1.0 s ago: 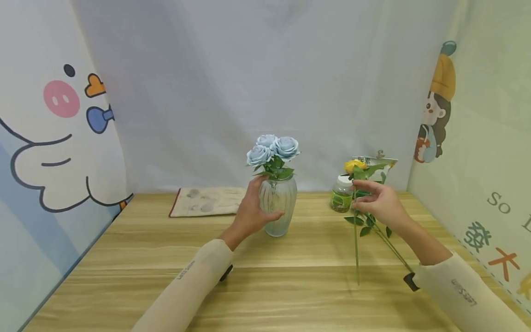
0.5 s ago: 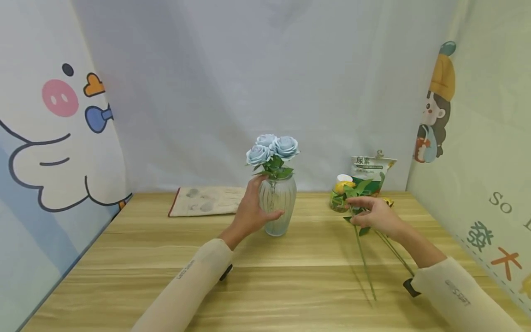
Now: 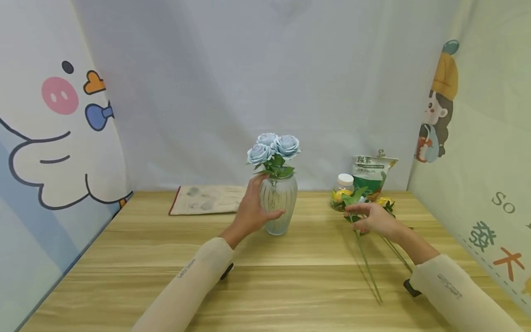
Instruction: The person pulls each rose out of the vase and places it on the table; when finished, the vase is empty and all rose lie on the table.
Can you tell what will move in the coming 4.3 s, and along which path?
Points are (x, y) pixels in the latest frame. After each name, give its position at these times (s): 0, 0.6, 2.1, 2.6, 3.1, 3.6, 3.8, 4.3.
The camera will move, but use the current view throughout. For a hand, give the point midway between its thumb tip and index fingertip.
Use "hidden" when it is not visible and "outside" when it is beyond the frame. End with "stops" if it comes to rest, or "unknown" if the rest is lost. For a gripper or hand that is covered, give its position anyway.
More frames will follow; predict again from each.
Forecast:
yellow rose: (341, 197) (338, 206) (337, 210) stops
right hand: (339, 213) (338, 222) (344, 216) (337, 202) (312, 189) (288, 174) (282, 171) (281, 167)

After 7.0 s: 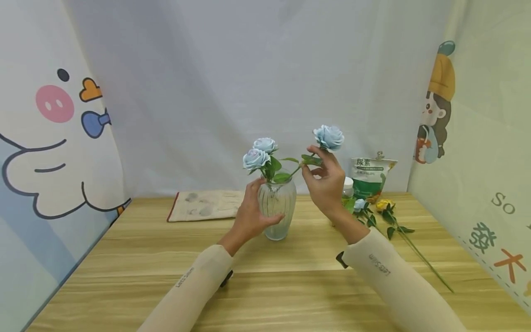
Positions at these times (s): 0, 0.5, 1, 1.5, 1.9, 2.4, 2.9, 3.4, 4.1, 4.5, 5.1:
light blue rose: (329, 138) (353, 129) (399, 120) (401, 129) (379, 142) (352, 161) (334, 179) (327, 188) (322, 203) (320, 205) (317, 207)
right hand: (300, 156) (317, 148) (348, 140) (355, 151) (346, 168) (335, 189) (324, 202) (319, 208) (316, 219) stops

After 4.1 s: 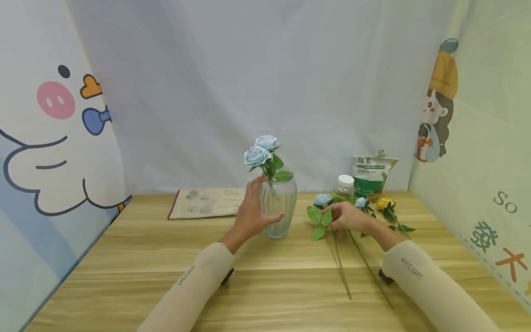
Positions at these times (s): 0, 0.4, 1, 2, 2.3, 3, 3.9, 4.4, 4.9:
light blue rose: (323, 201) (321, 203) (317, 205) (314, 215) stops
light blue rose: (256, 157) (256, 157) (256, 157) (256, 157) (256, 157) (255, 156) (265, 146) (280, 138) (292, 142)
right hand: (317, 217) (317, 219) (318, 219) (293, 188) (281, 180) (260, 172) (263, 167) (271, 163) (279, 164)

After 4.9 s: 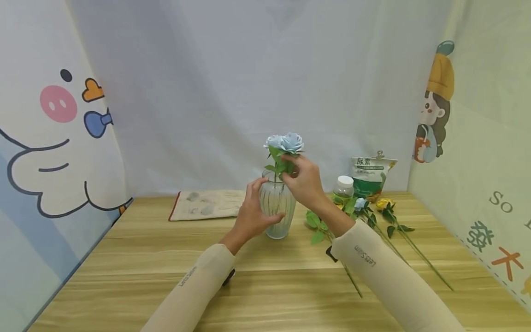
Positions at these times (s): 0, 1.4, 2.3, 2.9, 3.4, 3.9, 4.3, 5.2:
light blue rose: (291, 144) (335, 125) (418, 113) (395, 137) (349, 171) (327, 202) (320, 217) (316, 226)
right hand: (279, 165) (306, 143) (363, 131) (358, 159) (332, 195) (318, 224) (317, 237) (315, 246)

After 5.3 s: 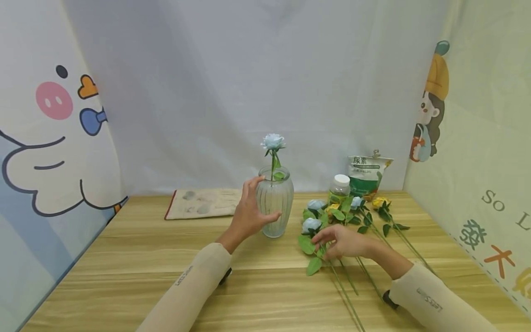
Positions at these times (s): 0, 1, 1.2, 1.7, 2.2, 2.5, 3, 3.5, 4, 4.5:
right hand: (311, 245) (318, 231) (320, 216) (306, 197) (296, 192) (292, 190) (285, 176) (276, 173) (271, 170) (268, 163)

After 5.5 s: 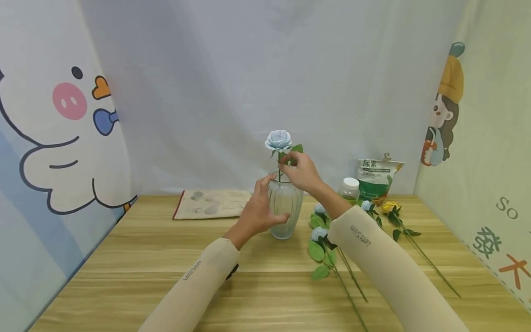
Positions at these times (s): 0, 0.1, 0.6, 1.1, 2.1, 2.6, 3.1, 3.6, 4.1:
light blue rose: (279, 141) (280, 138) (281, 125) (290, 124) (351, 81) (369, 100) (332, 155) (307, 201) (298, 231)
right hand: (276, 164) (277, 162) (280, 152) (287, 152) (324, 118) (341, 139) (323, 183) (307, 225) (304, 250)

